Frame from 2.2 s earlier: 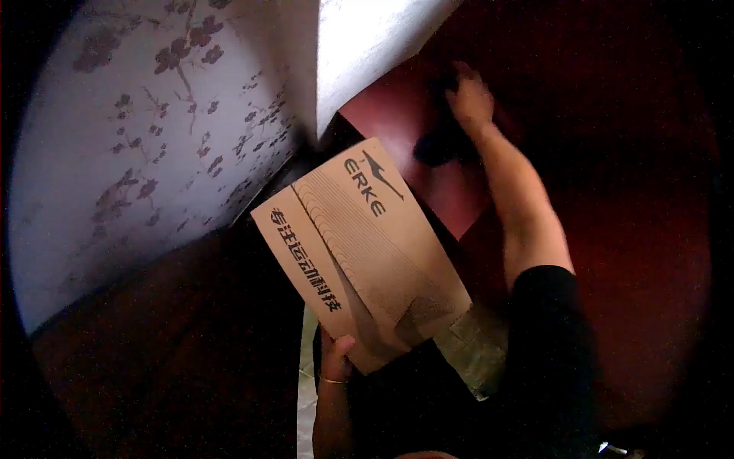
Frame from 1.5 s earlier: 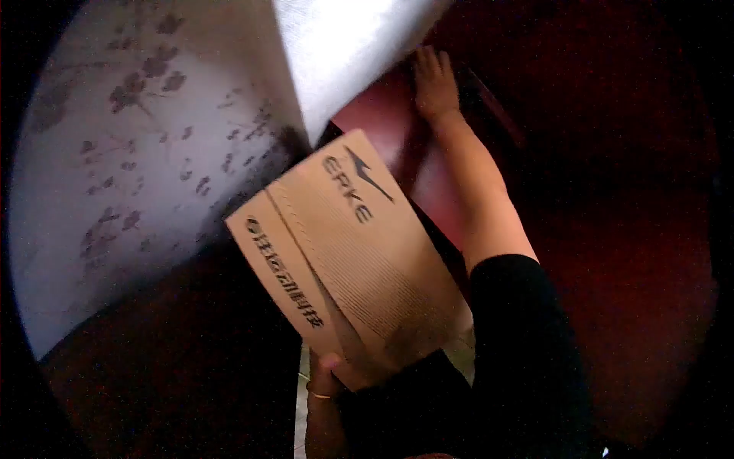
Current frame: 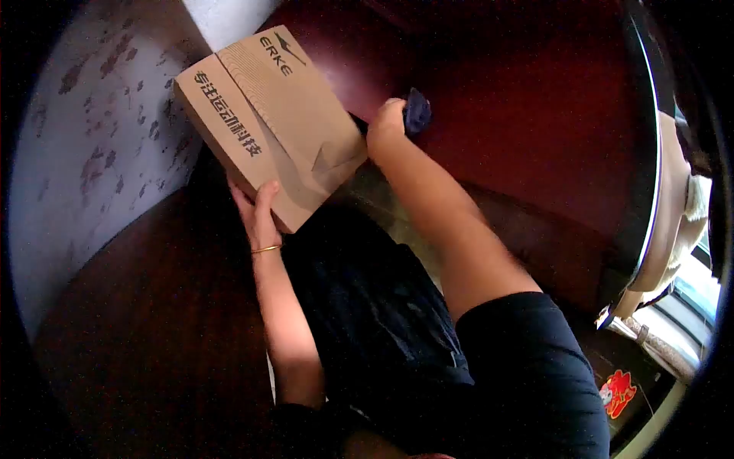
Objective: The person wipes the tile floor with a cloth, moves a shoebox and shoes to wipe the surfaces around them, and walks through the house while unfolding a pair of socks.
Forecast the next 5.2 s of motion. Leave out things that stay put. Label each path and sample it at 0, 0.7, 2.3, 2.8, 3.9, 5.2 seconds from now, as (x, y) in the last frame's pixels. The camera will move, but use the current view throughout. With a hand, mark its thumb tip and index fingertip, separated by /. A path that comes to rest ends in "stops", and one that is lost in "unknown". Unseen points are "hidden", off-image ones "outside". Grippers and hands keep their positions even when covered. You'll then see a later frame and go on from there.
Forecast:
brown ERKE cardboard shoebox: (273, 124) (301, 81) hidden (341, 59) (482, 20) (482, 20)
dark blue cloth: (417, 111) (475, 61) hidden (442, 19) hidden hidden
left hand: (271, 181)/(238, 165) (289, 126)/(252, 120) unknown
right hand: (383, 134)/(385, 120) (422, 82)/(431, 68) unknown

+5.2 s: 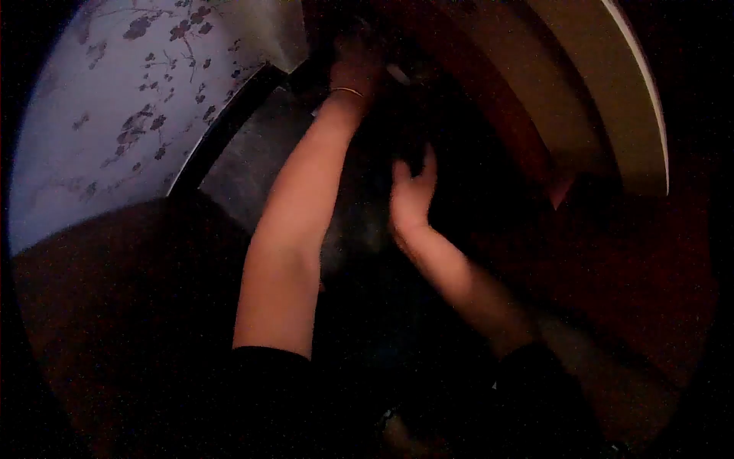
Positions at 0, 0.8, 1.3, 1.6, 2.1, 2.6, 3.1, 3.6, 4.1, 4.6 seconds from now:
pair of beige sandals with sparkly straps: (388, 63) (405, 63) (403, 62) (411, 82) (393, 139) (423, 106) (444, 91) (438, 76) (482, 75) (416, 73)
left hand: (381, 65)/(386, 39) (385, 38)/(370, 21) (395, 63)/(388, 29) (412, 139)/(384, 86) (410, 222)/(369, 173) (462, 217)/(408, 163) (489, 200)/(428, 152) (484, 189)/(416, 141) (535, 237)/(459, 171) (470, 211)/(406, 151)
right hand: (396, 161)/(423, 143) (396, 130)/(423, 110) (422, 126)/(451, 115) (447, 106)/(476, 106) unknown

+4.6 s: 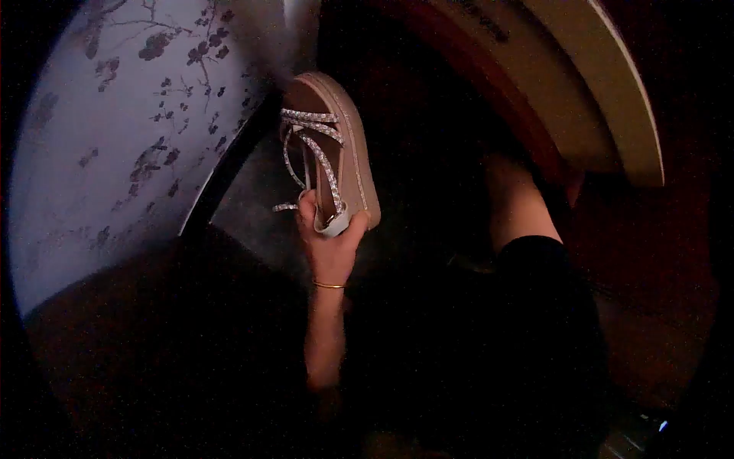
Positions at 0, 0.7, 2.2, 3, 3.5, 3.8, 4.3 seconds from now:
dark blue cloth: hidden (410, 158) (418, 72) (373, 83) hidden hidden hidden
pair of beige sandals with sparkly straps: (327, 153) (335, 166) (359, 174) (348, 175) (343, 170) (360, 174) (356, 173)
left hand: (360, 213)/(328, 192) (379, 216)/(348, 199) (388, 227)/(360, 207) (387, 212)/(367, 199) (376, 218)/(349, 203) (387, 225)/(357, 204) (377, 232)/(344, 204)
right hand: (436, 156)/(444, 141) (420, 145)/(408, 124) (414, 72)/(431, 67) (371, 107)/(390, 76) (450, 92)/(455, 74) (424, 86)/(433, 70) (424, 159)/(436, 137)

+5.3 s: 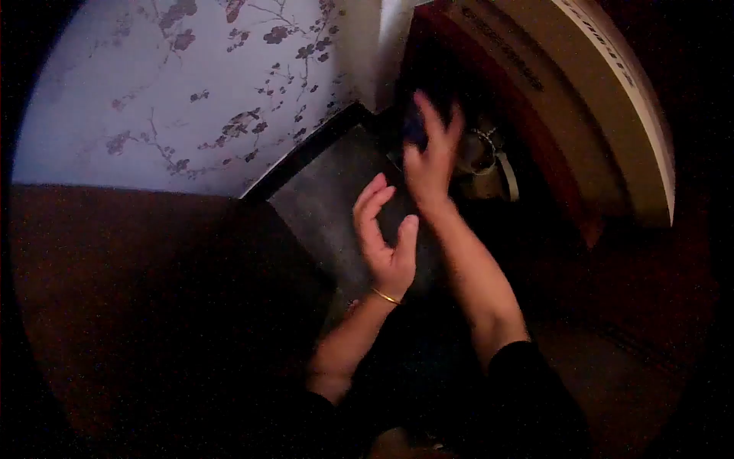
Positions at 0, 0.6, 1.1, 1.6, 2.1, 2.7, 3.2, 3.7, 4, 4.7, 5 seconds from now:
dark blue cloth: (417, 122) hidden hidden (358, 167) (349, 155) (381, 147) (376, 203) (396, 193) (382, 163) hidden hidden
pair of beige sandals with sparkly straps: (484, 161) (484, 161) (484, 161) (484, 161) (484, 161) (484, 161) (484, 161) (484, 161) (484, 161) (484, 161) (446, 141)
left hand: (414, 214)/(389, 184) (392, 209)/(355, 182) (384, 199)/(353, 175) (426, 203)/(399, 177) (408, 200)/(379, 178) (418, 201)/(397, 179) (432, 204)/(416, 184) (369, 182)/(352, 168) (376, 188)/(359, 174) (460, 181)/(457, 134) (446, 162)/(448, 134)
right hand: (410, 141)/(418, 101) (387, 138)/(392, 109) (380, 148)/(390, 122) (366, 178)/(361, 164) (358, 172)/(359, 137) (389, 152)/(396, 133) (383, 206)/(382, 187) (400, 200)/(404, 175) (388, 173)/(389, 147) (401, 233)/(407, 216) (406, 236)/(412, 215)

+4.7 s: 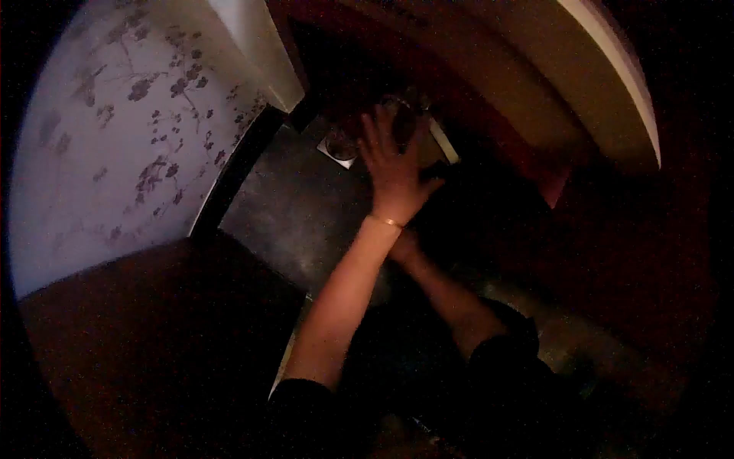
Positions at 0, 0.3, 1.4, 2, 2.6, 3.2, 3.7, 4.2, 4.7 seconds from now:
dark blue cloth: hidden hidden hidden hidden (310, 125) (469, 43) hidden hidden (492, 58)
pair of beige sandals with sparkly straps: (420, 126) (407, 130) (306, 73) stops
left hand: (432, 174)/(418, 120) (411, 152)/(407, 119) (342, 170)/(302, 143) (360, 153)/(326, 122) (283, 154)/(341, 111) (485, 78)/(472, 9) unknown
right hand: (376, 234)/(379, 214) (382, 237)/(384, 213) (382, 193)/(379, 174) (399, 203)/(395, 184) (336, 158)/(328, 109) (447, 322)/(417, 326) (484, 215)/(480, 184) (429, 204)/(391, 161) (490, 278)/(447, 237)

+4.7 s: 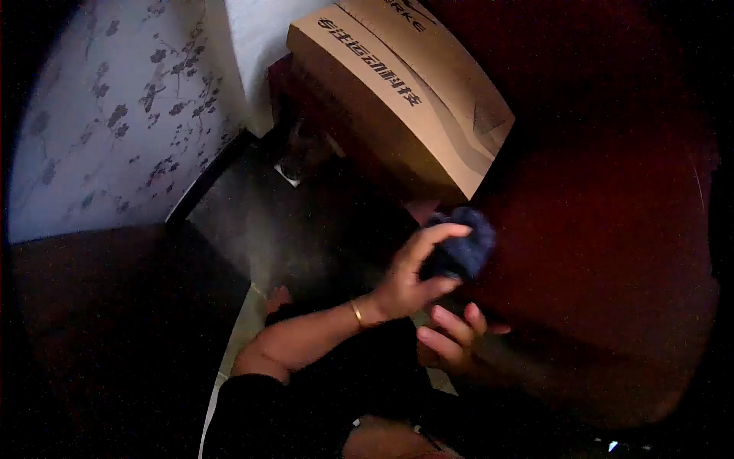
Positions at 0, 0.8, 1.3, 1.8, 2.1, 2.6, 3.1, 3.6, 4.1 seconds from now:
dark blue cloth: (461, 243) (550, 236) (482, 262) hidden hidden hidden hidden hidden hidden
pair of cream fur-lined slippers: hidden hidden hidden hidden hidden hidden hidden (318, 371) (429, 166)
left hand: (458, 273)/(465, 226) (555, 274)/(547, 221) (494, 281)/(474, 248) unknown
right hand: (431, 340)/(418, 324) (466, 382)/(483, 367) (492, 430)/(503, 394) unknown

